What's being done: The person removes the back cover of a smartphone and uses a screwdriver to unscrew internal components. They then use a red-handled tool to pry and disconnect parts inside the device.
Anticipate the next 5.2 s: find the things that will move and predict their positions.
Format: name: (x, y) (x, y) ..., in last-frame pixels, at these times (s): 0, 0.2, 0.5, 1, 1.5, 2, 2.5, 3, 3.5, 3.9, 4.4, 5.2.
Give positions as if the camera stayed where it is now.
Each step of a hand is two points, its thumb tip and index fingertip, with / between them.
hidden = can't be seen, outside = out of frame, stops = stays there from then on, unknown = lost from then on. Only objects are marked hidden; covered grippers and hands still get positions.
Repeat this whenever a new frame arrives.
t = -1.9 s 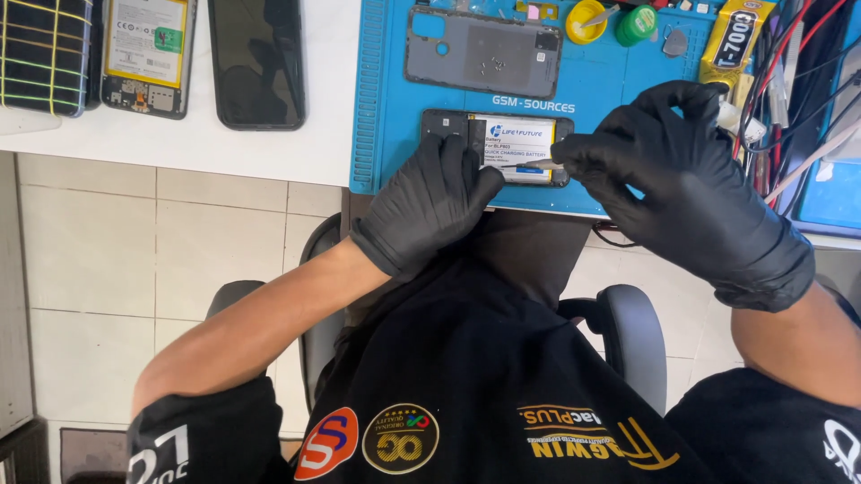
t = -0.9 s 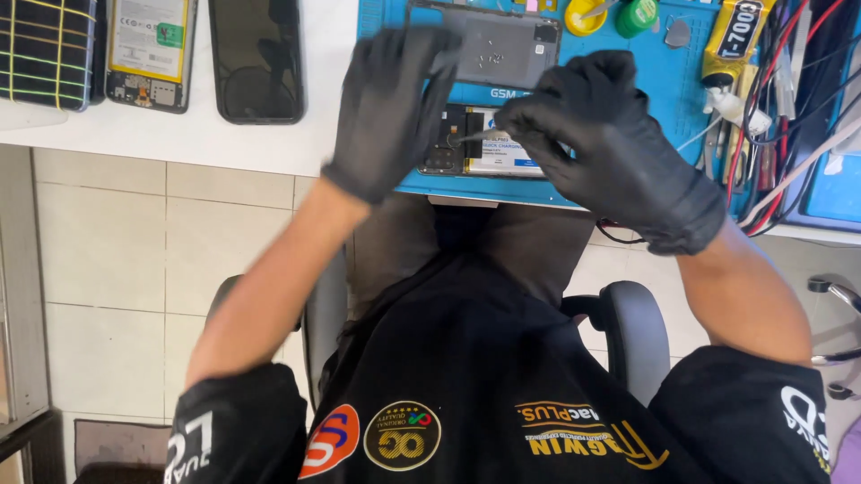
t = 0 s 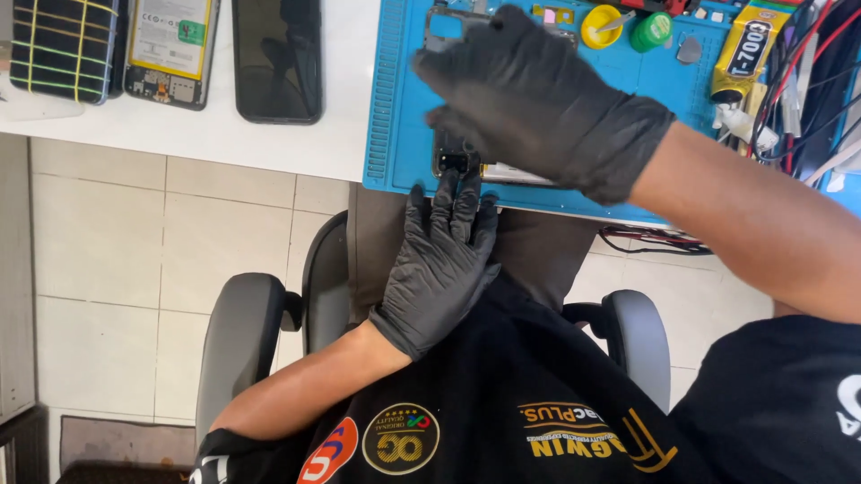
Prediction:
silver precision screwdriver with red cap: (457, 102) (461, 97) (452, 105) (461, 108) (488, 118) (477, 119) (505, 98) (606, 95) (490, 129) (481, 119) (474, 111) (460, 103)
left hand: (498, 262)/(494, 199) (498, 260)/(494, 197) (473, 224)/(466, 186) (412, 125)/(446, 103) (430, 107)/(452, 113) (415, 120)/(431, 102) (406, 127)/(444, 121) (409, 139)/(440, 129) (430, 139)/(434, 113) (429, 146)/(434, 114) (426, 145)/(431, 121) (431, 136)/(427, 120)
right hand: (435, 110)/(421, 72) (438, 116)/(427, 61) (433, 108)/(444, 81) (458, 108)/(470, 107) (497, 110)/(494, 102) (490, 104)/(487, 106) (519, 88)/(508, 80) (626, 80)/(615, 73) (506, 117)/(497, 117) (490, 111)/(484, 99) (456, 118)/(478, 93) (464, 100)/(474, 105)

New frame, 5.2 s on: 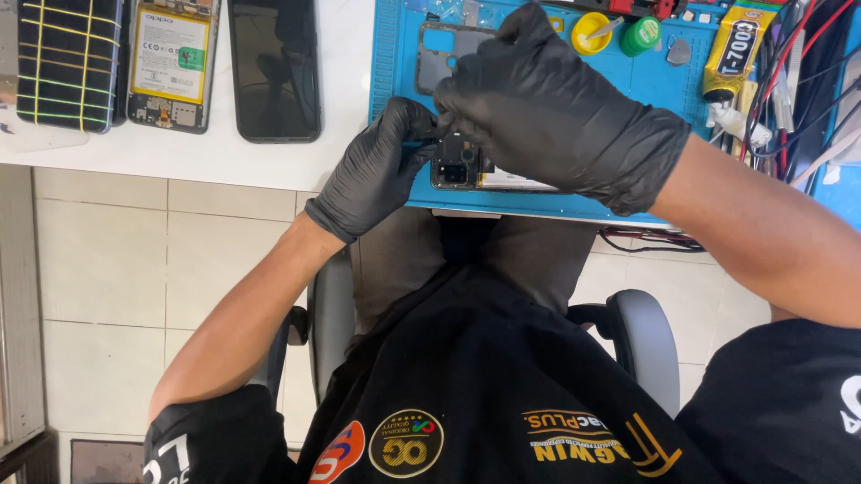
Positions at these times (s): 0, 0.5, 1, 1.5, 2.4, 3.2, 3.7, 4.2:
silver precision screwdriver with red cap: (455, 114) (480, 104) (531, 106) (457, 147) (438, 142) (452, 134) (459, 137) hidden
left hand: (427, 147)/(423, 132) (443, 124)/(443, 109) (462, 83)/(469, 63) (487, 250)/(470, 213) (488, 260)/(478, 213) (486, 253)/(476, 220) (428, 147)/(437, 120) (476, 84)/(514, 49)
right hand: (458, 111)/(468, 116) (495, 76)/(499, 89) (542, 85)/(538, 90) (452, 126)/(472, 116) (469, 134)/(407, 115) (443, 147)/(426, 110) (467, 120)/(474, 124) unknown

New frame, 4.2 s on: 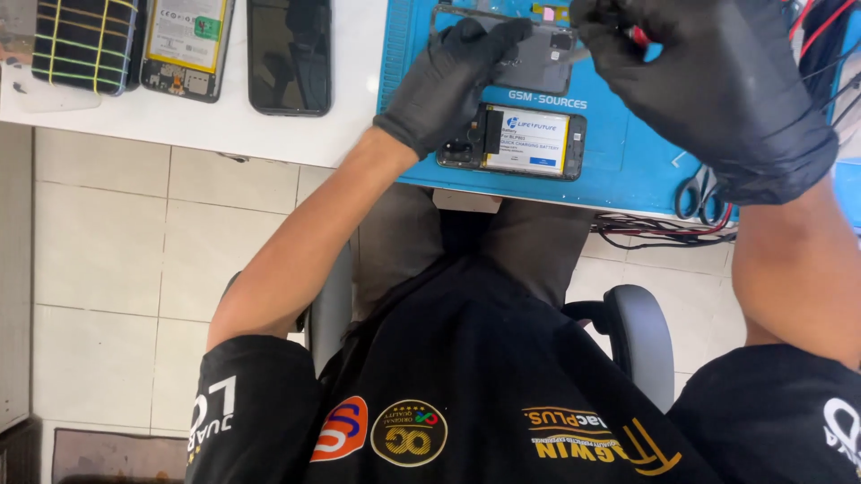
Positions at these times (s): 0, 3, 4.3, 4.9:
silver precision screwdriver with red cap: hidden (578, 66) (456, 89) (461, 98)

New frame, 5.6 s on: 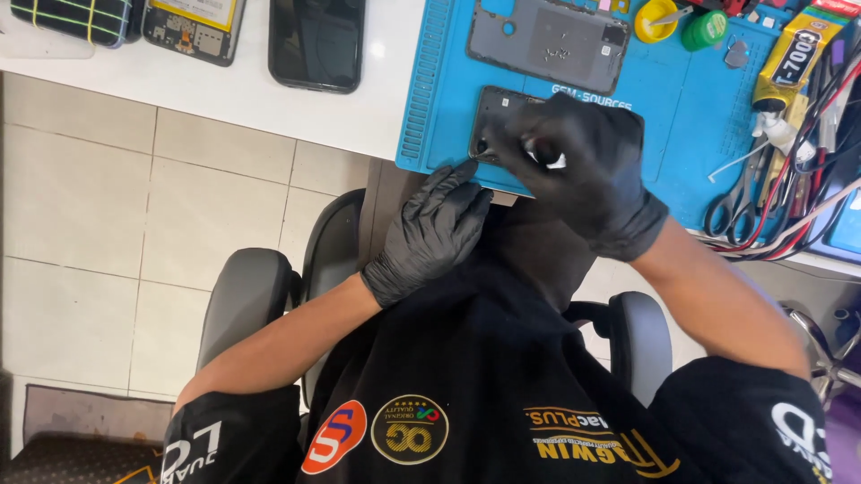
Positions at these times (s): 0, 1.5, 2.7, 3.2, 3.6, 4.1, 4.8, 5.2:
silver precision screwdriver with red cap: (495, 137) (494, 138) (500, 145) (504, 139) (497, 137) (508, 147) (513, 148) (516, 151)
left hand: (485, 211)/(490, 193) (672, 377)/(736, 331) (516, 252)/(520, 198) (514, 248)/(518, 202) (458, 157)/(460, 130) (478, 163)/(476, 134) (476, 151)/(479, 136) (476, 146)/(473, 134)
right hand: (491, 124)/(523, 125) (496, 123)/(501, 131) (485, 148)/(489, 140) (479, 150)/(487, 112) (482, 135)/(490, 115) (504, 132)/(494, 123) (510, 137)/(520, 136) (520, 138)/(519, 121)

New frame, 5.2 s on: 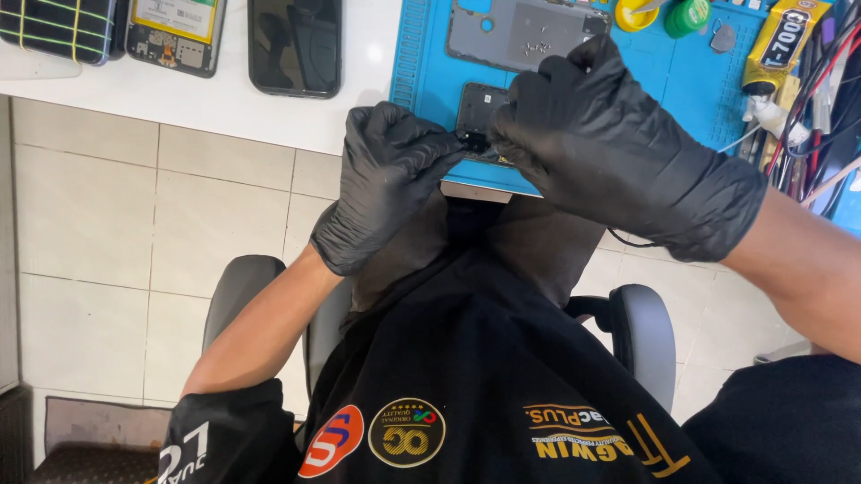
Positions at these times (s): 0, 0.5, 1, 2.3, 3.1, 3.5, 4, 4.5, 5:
silver precision screwdriver with red cap: (498, 145) hidden hidden hidden (491, 141) (502, 143) (498, 122) hidden hidden
left hand: (459, 143)/(455, 130) (513, 34)/(518, 33) (485, 37)/(503, 13) (538, 17)/(522, 18) (466, 157)/(459, 134) (473, 153)/(469, 136) (438, 81)/(432, 67) (511, 49)/(509, 44) (479, 45)/(491, 22)
right hand: (500, 132)/(499, 115) (501, 132)/(484, 135) (504, 133)/(474, 130) (501, 153)/(482, 172) (480, 148)/(480, 109) (503, 117)/(491, 113) (502, 95)/(530, 100) (475, 85)/(490, 64) (477, 86)/(458, 56)

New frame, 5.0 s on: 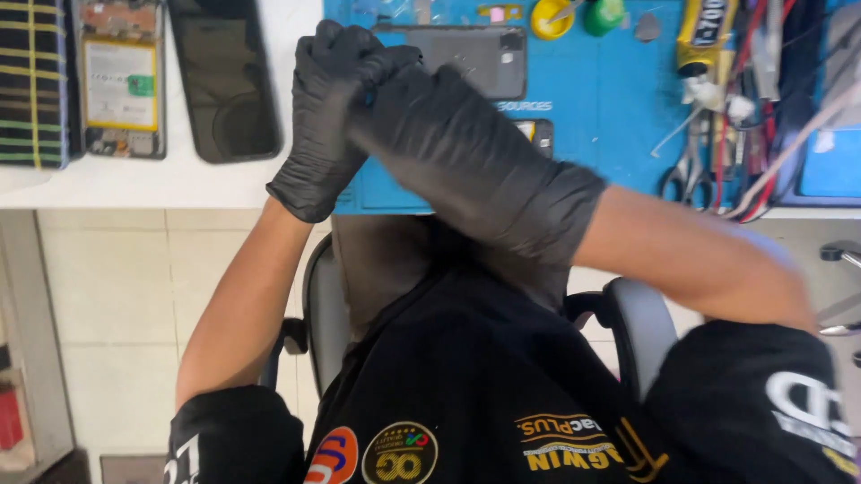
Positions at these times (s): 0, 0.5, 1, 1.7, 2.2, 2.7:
silver precision screwdriver with red cap: hidden hidden hidden (412, 136) (433, 139) (608, 56)
left hand: (411, 79)/(417, 56) (393, 157)/(364, 143) (394, 154)/(382, 134) (393, 152)/(381, 124) (412, 151)/(407, 128) (467, 58)/(444, 58)
right hand: (396, 127)/(367, 105) (408, 143)/(391, 130) (410, 153)/(385, 104) (398, 141)/(430, 125) (434, 124)/(436, 130) (645, 19)/(672, 75)

